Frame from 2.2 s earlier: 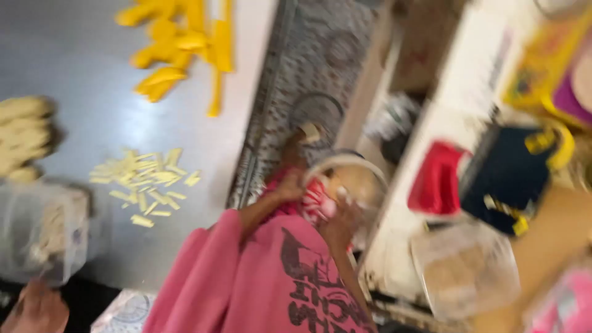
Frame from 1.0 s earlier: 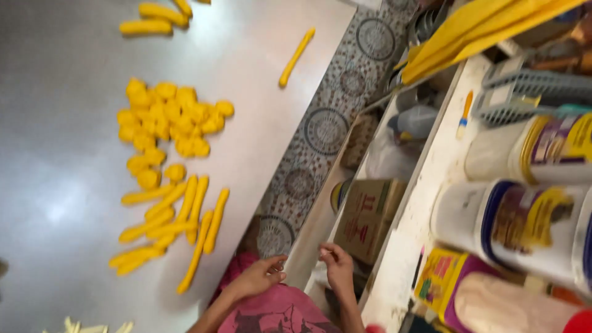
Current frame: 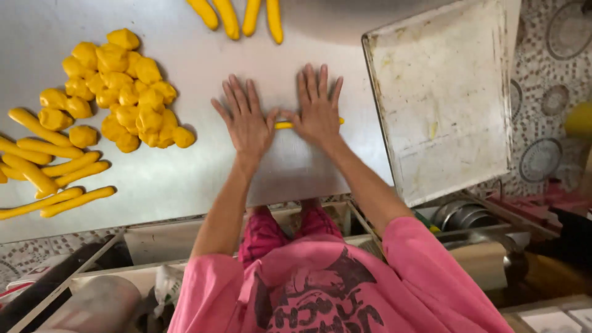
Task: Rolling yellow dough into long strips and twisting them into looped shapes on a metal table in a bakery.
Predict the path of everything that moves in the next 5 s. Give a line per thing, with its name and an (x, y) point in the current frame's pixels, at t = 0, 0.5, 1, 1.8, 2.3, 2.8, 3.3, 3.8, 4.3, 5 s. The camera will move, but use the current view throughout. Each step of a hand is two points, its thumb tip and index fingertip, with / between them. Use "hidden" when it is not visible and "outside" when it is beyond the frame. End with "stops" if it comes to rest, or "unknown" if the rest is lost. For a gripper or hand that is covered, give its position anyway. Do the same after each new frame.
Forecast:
yellow dough strip: (301, 124) (292, 127) (298, 166) (287, 167) (300, 146) (297, 180) (269, 177) (264, 155) (256, 168) (258, 157)
left hand: (278, 107)/(249, 81) (265, 102)/(235, 76) (298, 191)/(279, 161) (252, 192)/(234, 164) (293, 142)/(262, 119) (243, 206)/(240, 205) (253, 187)/(245, 164) (195, 170)/(158, 149) (175, 178)/(135, 169) (163, 161)/(122, 152)
right hand: (282, 111)/(299, 73) (307, 104)/(328, 63) (282, 190)/(281, 161) (295, 183)/(307, 149) (329, 134)/(347, 95) (356, 179)/(359, 172) (256, 203)/(266, 168) (293, 140)/(309, 104) (309, 146)/(329, 107) (317, 124)/(340, 87)

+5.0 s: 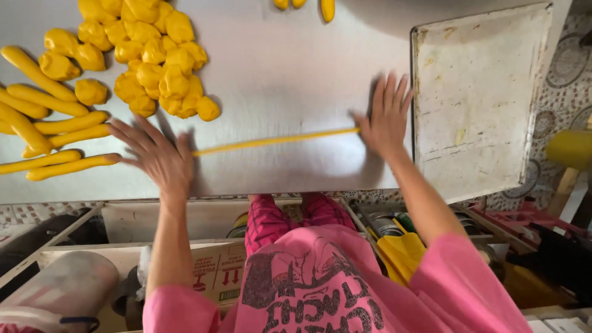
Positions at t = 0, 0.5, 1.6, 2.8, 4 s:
yellow dough strip: (278, 141) (279, 170) (299, 175) (291, 175) (536, 115)
left hand: (183, 132)/(136, 115) (272, 205)/(248, 174) (293, 179)/(291, 174) (253, 172)/(254, 153) outside
right hand: (351, 113)/(381, 78) (304, 195)/(315, 156) (399, 159)/(406, 153) (402, 186)/(405, 179) (424, 174)/(425, 170)

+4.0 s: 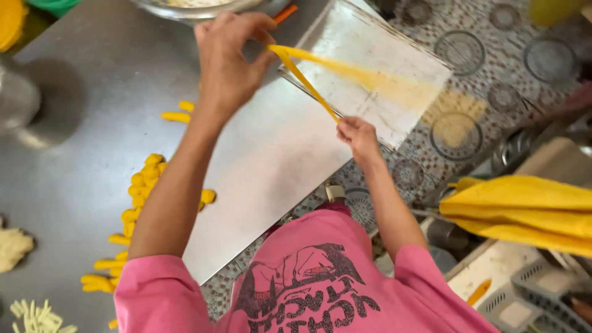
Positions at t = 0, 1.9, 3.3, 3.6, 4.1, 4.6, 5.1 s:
yellow dough strip: (285, 53) (179, 30) (275, 152) (274, 149) (280, 148) (274, 149) (280, 146)
left hand: (272, 55)/(275, 26) (115, 10)/outside (258, 178)/(256, 177) (258, 178)/(256, 176) (262, 177)/(258, 175) (259, 177)/(248, 169) (261, 169)/(255, 167)
right hand: (340, 124)/(340, 122) (255, 71)/(231, 54) (294, 143)/(290, 122) (293, 147)/(290, 120) (308, 130)/(300, 121) (299, 134)/(287, 118) (305, 129)/(295, 117)

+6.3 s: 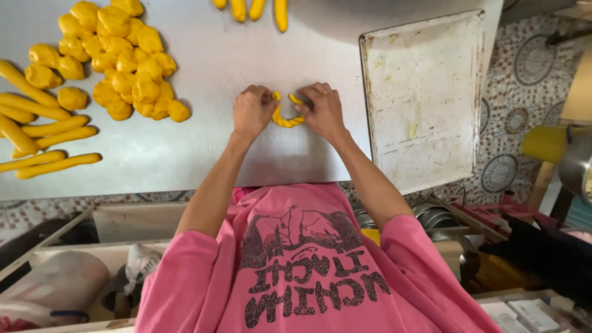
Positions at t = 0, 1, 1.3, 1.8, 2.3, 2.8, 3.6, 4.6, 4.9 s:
left hand: (275, 104)/(270, 96) (283, 110)/(282, 97) (282, 106)/(280, 101) (280, 102)/(281, 102) (283, 110)/(281, 103) (284, 109)/(284, 102) (291, 120)/(290, 108) (308, 116)/(307, 111) (273, 122)/(276, 101)
right hand: (295, 110)/(298, 93) (297, 107)/(296, 101) (292, 109)/(290, 104) (287, 107)/(288, 105) (285, 107)/(287, 105) (304, 101)/(304, 92) (305, 109)/(306, 96) (311, 111)/(308, 96) (321, 107)/(325, 91)

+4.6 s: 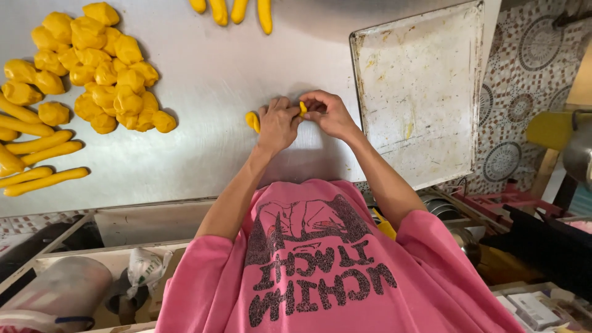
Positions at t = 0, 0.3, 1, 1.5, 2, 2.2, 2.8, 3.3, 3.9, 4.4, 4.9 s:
yellow dough strip: (279, 120) (286, 126) (274, 133) (272, 134) (270, 137) (270, 138) (278, 132) (281, 129) (267, 135) (265, 139) (283, 137)
left hand: (300, 121)/(299, 115) (263, 130)/(265, 108) (242, 158)/(235, 141) (238, 155)/(234, 141) (212, 175)/(208, 164) (201, 181)/(198, 172) (238, 158)/(238, 146) (248, 152)/(242, 137) (242, 154)/(236, 143) (245, 156)/(239, 150) (279, 146)/(279, 139)
right hand: (302, 116)/(300, 101) (314, 111)/(317, 95) (310, 135)/(309, 115) (287, 156)/(293, 126) (261, 167)/(263, 137) (251, 169)/(249, 140) (314, 128)/(322, 110) (317, 125)/(317, 112) (298, 134)/(298, 126) (288, 136)/(288, 130) (292, 132)/(293, 130)

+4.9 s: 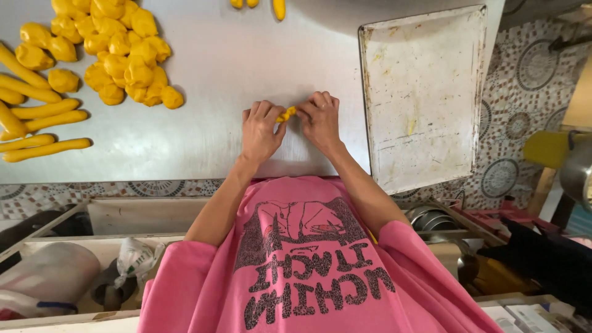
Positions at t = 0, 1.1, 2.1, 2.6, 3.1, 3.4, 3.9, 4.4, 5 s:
yellow dough strip: (288, 114) (293, 120) (293, 118) (293, 118) (290, 118) (290, 119) (281, 119) (286, 120) (278, 128)
left hand: (283, 122)/(283, 113) (280, 139)/(275, 120) (294, 131)/(290, 131) (295, 131)/(291, 129) (291, 134)/(290, 127) (292, 134)/(290, 127) (268, 137)/(263, 130) (274, 152)/(264, 128) (255, 136)/(249, 125)
right hand: (296, 111)/(298, 109) (307, 129)/(306, 106) (301, 129)/(304, 128) (299, 132)/(301, 129) (301, 131)/(302, 126) (299, 133)/(299, 127) (300, 138)/(300, 125) (296, 129)/(300, 110) (304, 134)/(301, 115)

